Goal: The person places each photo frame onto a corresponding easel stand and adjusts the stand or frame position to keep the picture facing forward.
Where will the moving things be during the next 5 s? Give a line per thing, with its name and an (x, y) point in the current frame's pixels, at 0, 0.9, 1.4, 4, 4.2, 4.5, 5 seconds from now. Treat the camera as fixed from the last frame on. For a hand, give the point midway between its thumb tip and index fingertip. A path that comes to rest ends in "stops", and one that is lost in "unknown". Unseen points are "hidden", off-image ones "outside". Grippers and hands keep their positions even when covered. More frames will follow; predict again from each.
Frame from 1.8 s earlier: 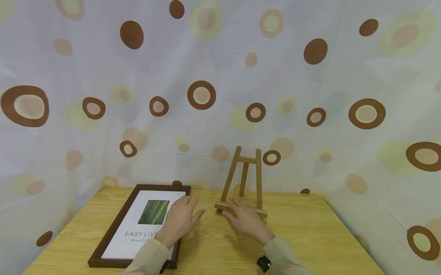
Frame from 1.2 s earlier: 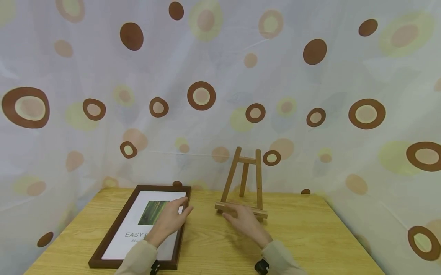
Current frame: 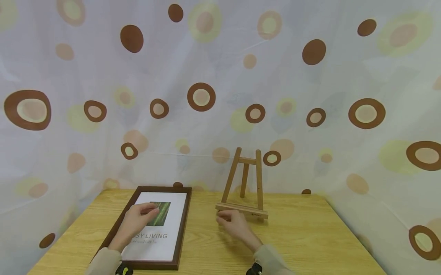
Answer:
brown wooden photo frame: (147, 224) (147, 224) (147, 224) (152, 224) (155, 222) (159, 215) (164, 209)
left hand: (166, 205) (146, 207) (132, 211) unknown
right hand: (221, 213) (216, 220) (205, 228) (191, 237) (191, 237) (196, 232) (203, 229)

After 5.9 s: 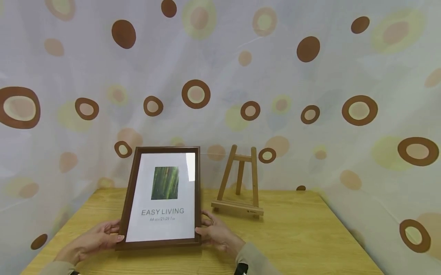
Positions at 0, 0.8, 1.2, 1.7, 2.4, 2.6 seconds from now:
brown wooden photo frame: (164, 196) (177, 186) (183, 182) (188, 175) (200, 171) (203, 171)
left hand: (133, 225) (147, 216) (155, 212) (162, 206) (173, 202) (176, 201)
right hand: (204, 216) (215, 209) (222, 207) (227, 205) (238, 202) (239, 201)

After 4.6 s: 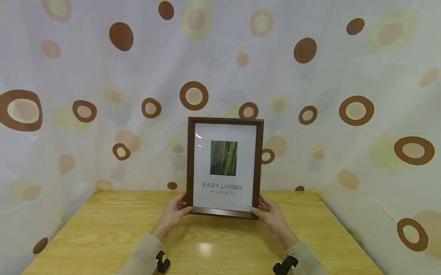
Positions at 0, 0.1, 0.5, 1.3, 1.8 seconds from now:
brown wooden photo frame: (223, 168) (225, 167) (228, 164) (236, 163) (239, 164)
left hand: (197, 197) (199, 196) (201, 192) (210, 189) (212, 190)
right hand: (258, 197) (259, 197) (262, 193) (268, 190) (269, 191)

